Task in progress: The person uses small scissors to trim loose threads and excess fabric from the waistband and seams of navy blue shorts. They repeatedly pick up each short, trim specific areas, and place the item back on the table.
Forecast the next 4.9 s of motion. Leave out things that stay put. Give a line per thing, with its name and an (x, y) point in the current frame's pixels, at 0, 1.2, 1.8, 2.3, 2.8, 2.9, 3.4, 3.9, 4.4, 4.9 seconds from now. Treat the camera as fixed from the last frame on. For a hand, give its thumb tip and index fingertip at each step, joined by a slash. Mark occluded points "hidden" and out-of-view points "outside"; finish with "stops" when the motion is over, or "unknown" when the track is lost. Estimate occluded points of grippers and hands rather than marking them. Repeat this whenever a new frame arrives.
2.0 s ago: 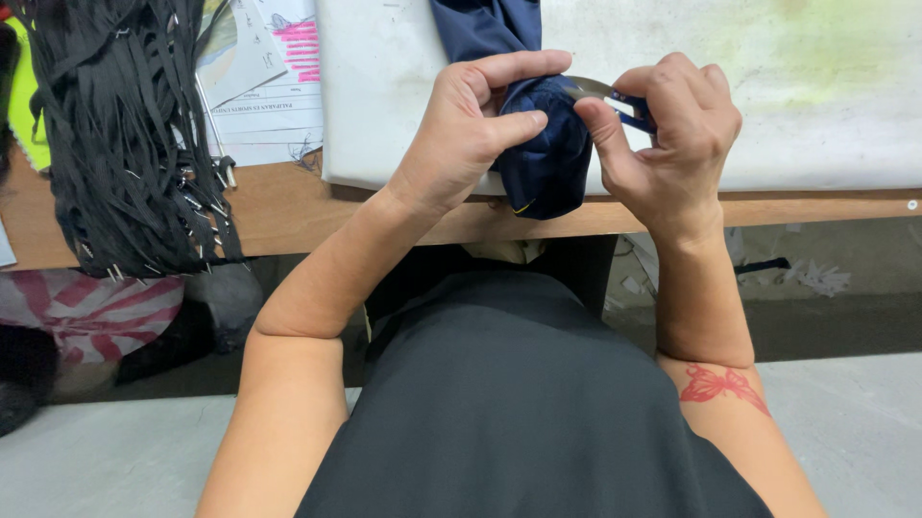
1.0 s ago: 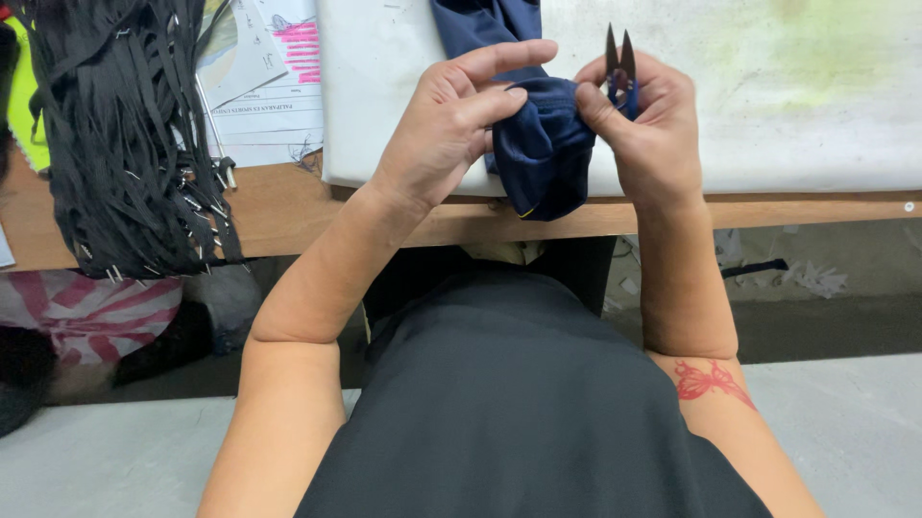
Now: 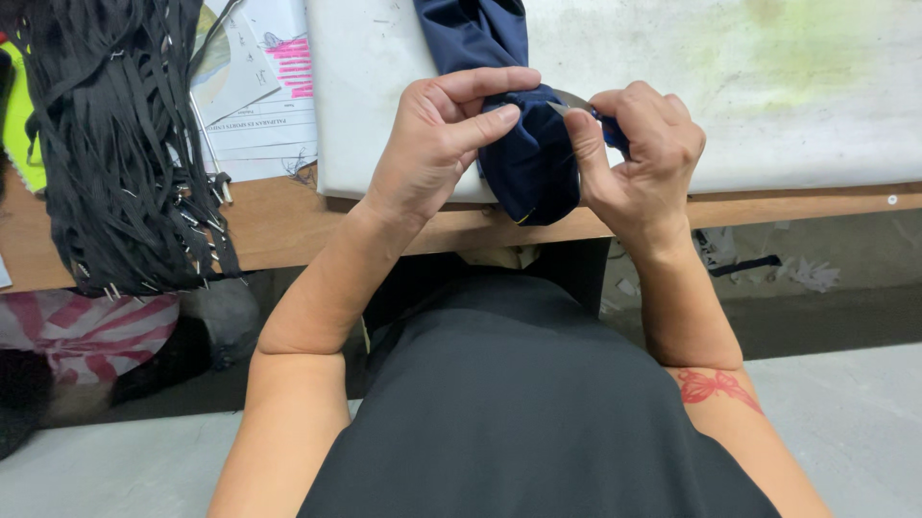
navy blue track pants with yellow piping: (516, 101) (520, 99) (519, 102) (505, 108) (506, 118) (504, 118) (513, 103) (493, 89) (512, 89) (506, 87)
blue-handled thread snips: (598, 118) (622, 123) (610, 64) (570, 171) (614, 140) (615, 138) (621, 163) (582, 165) (638, 155) (805, 79)
left hand: (513, 117)/(532, 77) (522, 134)/(531, 40) (511, 126)/(534, 57) (458, 83)/(463, 35) (430, 106)/(440, 54) (436, 105)/(436, 47) (519, 169)/(482, 84) (527, 174)/(516, 128) (530, 165)/(518, 118) (513, 161)/(507, 115)
right hand: (569, 109)/(591, 127) (579, 104)/(596, 88) (613, 74)/(595, 100) (543, 165)/(566, 163) (575, 143)/(577, 150) (578, 143)/(578, 152) (574, 142)/(584, 153) (548, 155)/(558, 147) (600, 145)/(603, 129) (762, 58)/(731, 100)

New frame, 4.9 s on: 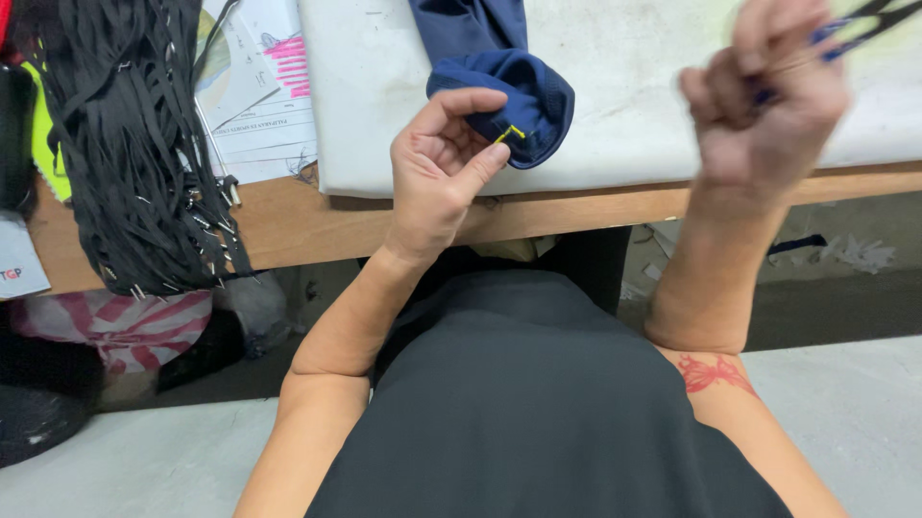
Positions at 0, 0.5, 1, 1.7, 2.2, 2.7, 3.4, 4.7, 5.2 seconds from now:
navy blue track pants with yellow piping: (497, 69) (508, 84) outside (498, 36) (514, 37) (474, 108) (480, 120) stops
blue-handled thread snips: (843, 35) (607, 131) (773, 118) outside outside outside outside outside outside
left hand: (508, 147)/(500, 99) (518, 242)/(545, 220) (472, 57)/outside (522, 220)/(553, 202) outside outside outside outside outside
right hand: (789, 13)/(754, 65) (582, 129)/(581, 114) (723, 137)/(729, 129) outside outside outside outside outside outside

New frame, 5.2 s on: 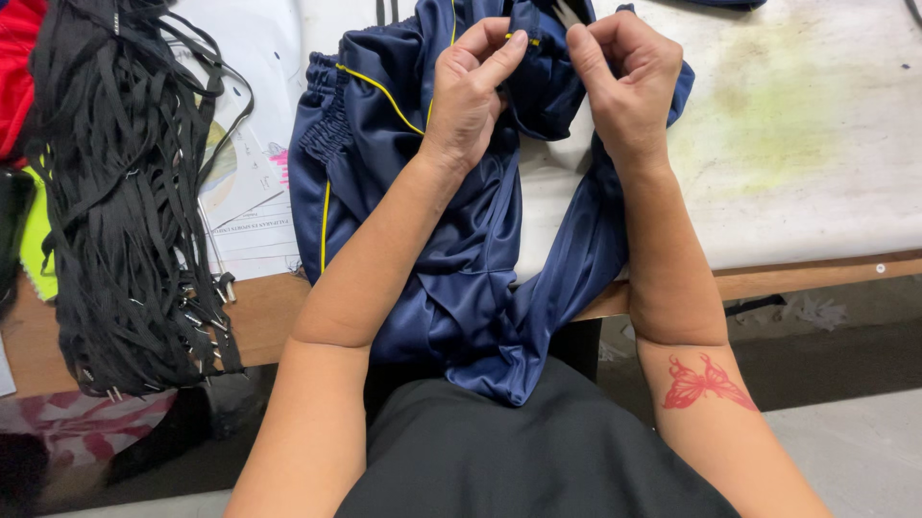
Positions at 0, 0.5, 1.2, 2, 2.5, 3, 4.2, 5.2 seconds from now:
navy blue track pants with yellow piping: (468, 230) (466, 228) (470, 231) (481, 230) (477, 231) (456, 250) (611, 103) (585, 125)
blue-handled thread snips: (572, 20) (563, 48) (589, 47) (635, 26) (623, 66) (613, 99) hidden (499, 102)
left hand: (519, 39)/(526, 30) (510, 31)/(520, 22) (502, 42)/(512, 36) (563, 87)/(544, 40) (532, 110)/(535, 93) (522, 183)/(566, 146) (356, 197)/(352, 166) (437, 215)/(436, 203)
right hand: (574, 33)/(578, 53) (546, 46)/(574, 54) (584, 28)/(597, 46) (621, 34)/(615, 38) (633, 31)/(649, 38) (609, 130)/(607, 110) (727, 46)/(741, 7) (489, 116)/(521, 67)

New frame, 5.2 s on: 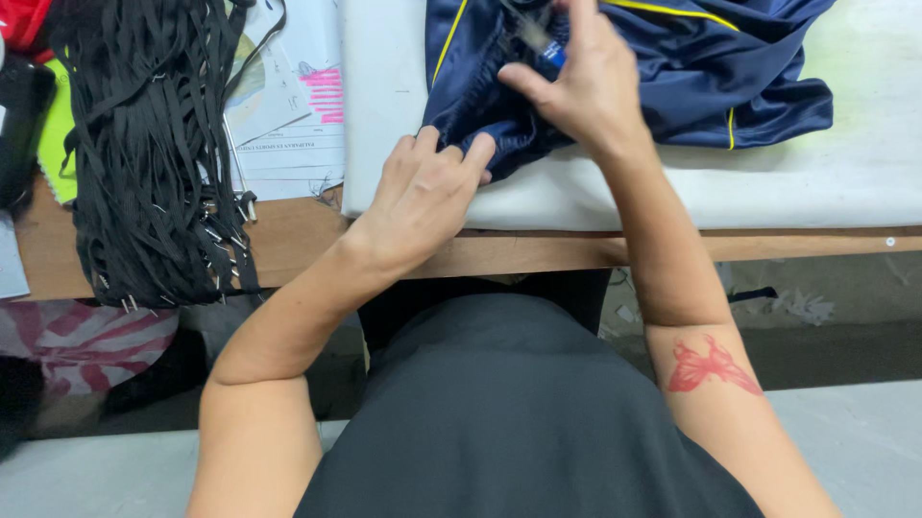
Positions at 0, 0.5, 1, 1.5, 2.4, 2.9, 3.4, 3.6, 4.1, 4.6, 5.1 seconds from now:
navy blue track pants with yellow piping: (641, 79) (590, 97) (569, 103) (630, 108) (583, 106) (594, 122) (585, 112) (585, 106) (595, 96) (624, 104) (613, 94)
blue-handled thread snips: (545, 48) (641, 129) (604, 47) (638, 67) (709, 109) (701, 130) (710, 95) (713, 81) (722, 43) (671, 40) (645, 48)
left hand: (468, 169)/(468, 157) (500, 154)/(488, 123) unknown
right hand: (531, 63)/(574, 7) (614, 110)/(612, 119) (576, 26)/(566, 52) (542, 52)/(575, 70) (647, 114)/(656, 96) (646, 129)/(647, 120) (635, 30)/(636, 26) (649, 20)/(640, 12) (688, 49)/(669, 75) (642, 44)/(629, 57) (602, 56)/(598, 61)

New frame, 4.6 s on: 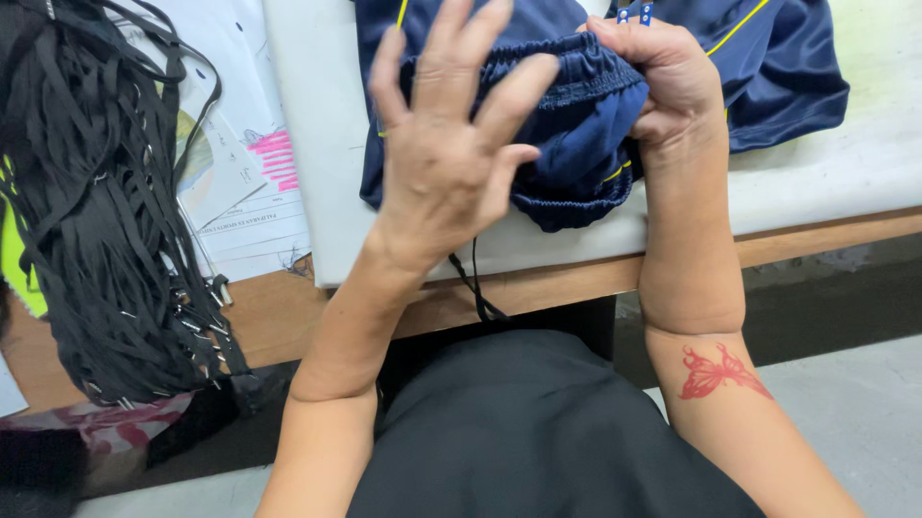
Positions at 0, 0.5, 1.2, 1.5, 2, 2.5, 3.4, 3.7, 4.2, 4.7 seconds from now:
navy blue track pants with yellow piping: (591, 94) (571, 97) (573, 82) (574, 87) (571, 88) (574, 92) (578, 95) (573, 88) stops
blue-handled thread snips: (634, 14) (601, 38) (571, 142) (560, 135) (564, 134) (558, 139) (557, 130) (535, 122) (527, 118) (557, 130)
left hand: (515, 134)/(524, 63) (498, 121)/(504, 123) (500, 116)/(492, 93) (494, 121)/(495, 83) (488, 115)/(494, 79) (485, 111)/(493, 78) (503, 114)/(490, 110) (506, 119)/(490, 113) (505, 118)/(491, 111) (491, 115)/(487, 83)
right hand: (601, 22)/(588, 40) (554, 54)/(551, 58) (543, 130)/(572, 118) (538, 127)/(561, 130) (539, 123)/(558, 141) (538, 129)/(558, 144) (539, 123)/(560, 137) (517, 121)/(539, 131) (518, 118)/(539, 133) (538, 127)/(566, 141)

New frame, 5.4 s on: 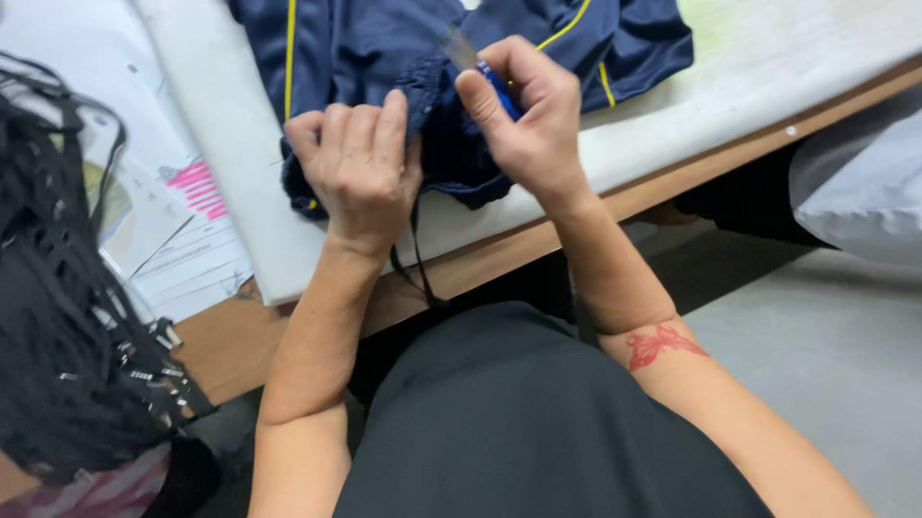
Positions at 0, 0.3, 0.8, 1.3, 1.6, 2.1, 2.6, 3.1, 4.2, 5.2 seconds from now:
navy blue track pants with yellow piping: (454, 79) (470, 89) (486, 88) (484, 90) (483, 91) (484, 91) (485, 92) (480, 97) (476, 84) (472, 107)
blue-handled thread snips: (483, 69) (488, 81) (480, 142) (468, 132) (469, 133) (476, 123) (484, 124) (495, 97) (468, 102) (474, 121)
left hand: (417, 126)/(402, 90) (435, 125)/(409, 90) (413, 131)/(413, 89) (407, 125)/(411, 85) (405, 119)/(411, 82) (408, 116)/(414, 85) (405, 119)/(414, 85) (428, 118)/(417, 104) (437, 133)/(425, 132) (443, 152)/(435, 161)
right hand: (462, 77)/(474, 89) (495, 85)/(489, 95) (462, 135)/(484, 140) (465, 129)/(483, 137) (470, 129)/(487, 139) (471, 119)/(487, 133) (482, 121)/(500, 136) (497, 96)/(510, 124) (467, 105)/(485, 116) (465, 128)/(499, 120)

